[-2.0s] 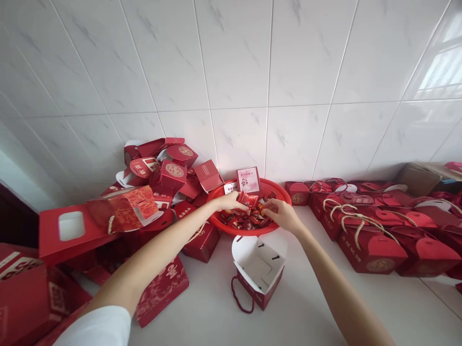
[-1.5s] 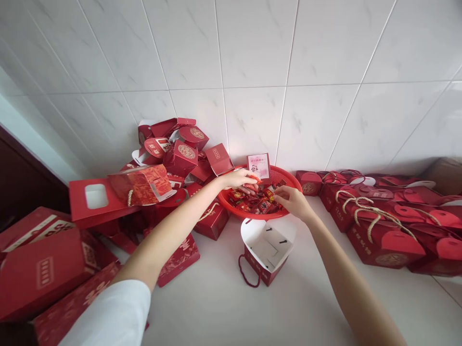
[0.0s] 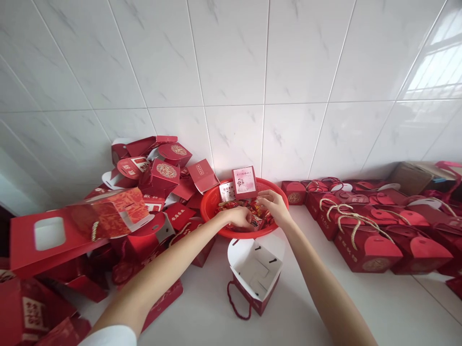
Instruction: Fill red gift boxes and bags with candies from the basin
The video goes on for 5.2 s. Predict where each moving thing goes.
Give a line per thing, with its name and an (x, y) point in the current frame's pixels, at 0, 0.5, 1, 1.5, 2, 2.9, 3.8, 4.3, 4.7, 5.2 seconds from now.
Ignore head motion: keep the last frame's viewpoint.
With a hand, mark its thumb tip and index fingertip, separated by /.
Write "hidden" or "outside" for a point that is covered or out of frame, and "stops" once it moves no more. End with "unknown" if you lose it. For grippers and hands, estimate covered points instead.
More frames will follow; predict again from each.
handful of red wrapped candies: (259, 203) (259, 195) (267, 193) stops
left hand: (252, 232)/(247, 225) (256, 200)/(259, 187) (252, 195)/(254, 183) (259, 197)/(257, 188) (261, 199)/(270, 183) (248, 213)/(251, 205) (241, 211)/(247, 209) (247, 211)/(255, 207) (260, 219)/(261, 204) (261, 218)/(264, 203)
right hand: (257, 198)/(258, 196) (258, 191)/(258, 191) (264, 192)/(265, 190) (266, 198)/(264, 183) (260, 190)/(262, 189) (272, 183)/(272, 188) (269, 183)/(270, 188) stops

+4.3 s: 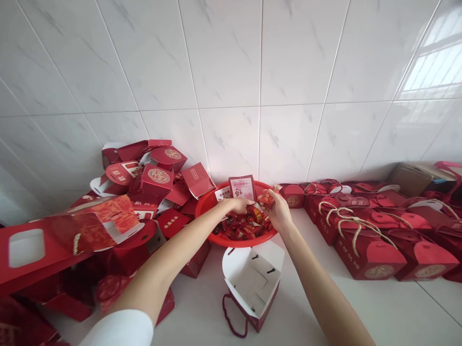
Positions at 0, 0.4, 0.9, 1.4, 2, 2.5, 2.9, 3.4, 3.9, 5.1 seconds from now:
small pink and red carton: (243, 188) (243, 188) (243, 188) (243, 188) (243, 188) (249, 201) (247, 201) (245, 198) (243, 194) (243, 194)
left hand: (244, 216)/(252, 211) (258, 224)/(259, 209) (259, 223)/(262, 207) (263, 220)/(261, 214) (243, 203)/(247, 203) (244, 204)/(245, 206) (246, 205)/(245, 209) (238, 203)/(241, 202) (252, 234)/(249, 227) (255, 217)/(256, 215)

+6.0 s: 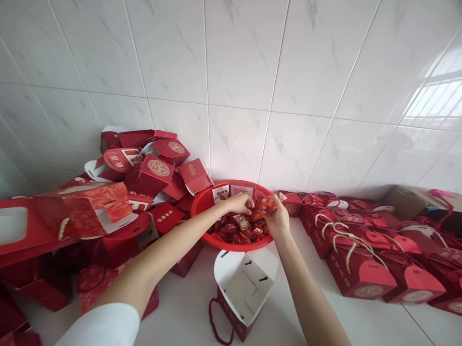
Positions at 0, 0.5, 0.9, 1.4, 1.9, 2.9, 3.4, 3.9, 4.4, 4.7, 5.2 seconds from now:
left hand: (252, 215)/(252, 212) (260, 232)/(262, 221) (254, 222)/(255, 219) (253, 218)/(255, 215) (256, 204)/(262, 200) (266, 205)/(264, 195) (258, 202)/(261, 201) (237, 233)/(248, 224) (241, 234)/(242, 232) (246, 237)/(254, 232) (252, 234)/(253, 233)

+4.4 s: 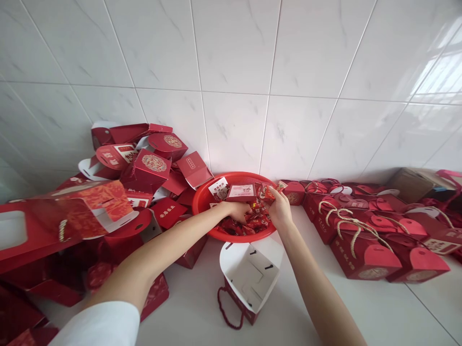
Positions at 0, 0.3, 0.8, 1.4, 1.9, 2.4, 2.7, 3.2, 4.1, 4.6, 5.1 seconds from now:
left hand: (244, 224)/(245, 223) (250, 227)/(257, 222) (255, 224)/(257, 223) (248, 188)/(256, 194) (249, 196)/(256, 198) (234, 220)/(240, 216) (228, 234)/(238, 222) (238, 236)/(243, 224) (243, 200)/(250, 195) (239, 233)/(250, 226) (240, 235)/(247, 231)

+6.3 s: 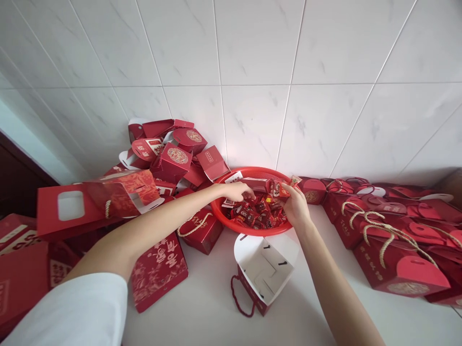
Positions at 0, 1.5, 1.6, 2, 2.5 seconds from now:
left hand: (237, 198)/(255, 201) (233, 222)/(239, 214) unknown

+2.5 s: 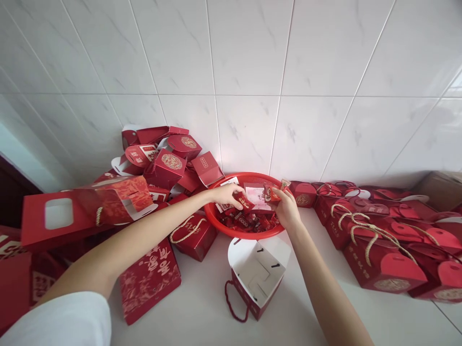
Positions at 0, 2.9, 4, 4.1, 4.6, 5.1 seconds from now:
red gift box with white lining and red cord handles: (258, 276) (264, 282) (259, 301) (260, 301) (261, 291) (261, 283)
right hand: (271, 188)/(272, 187) (287, 307)/(274, 256) (262, 320)/(259, 288) (263, 316)/(264, 290) (279, 273)/(269, 276) (290, 262)/(296, 272)

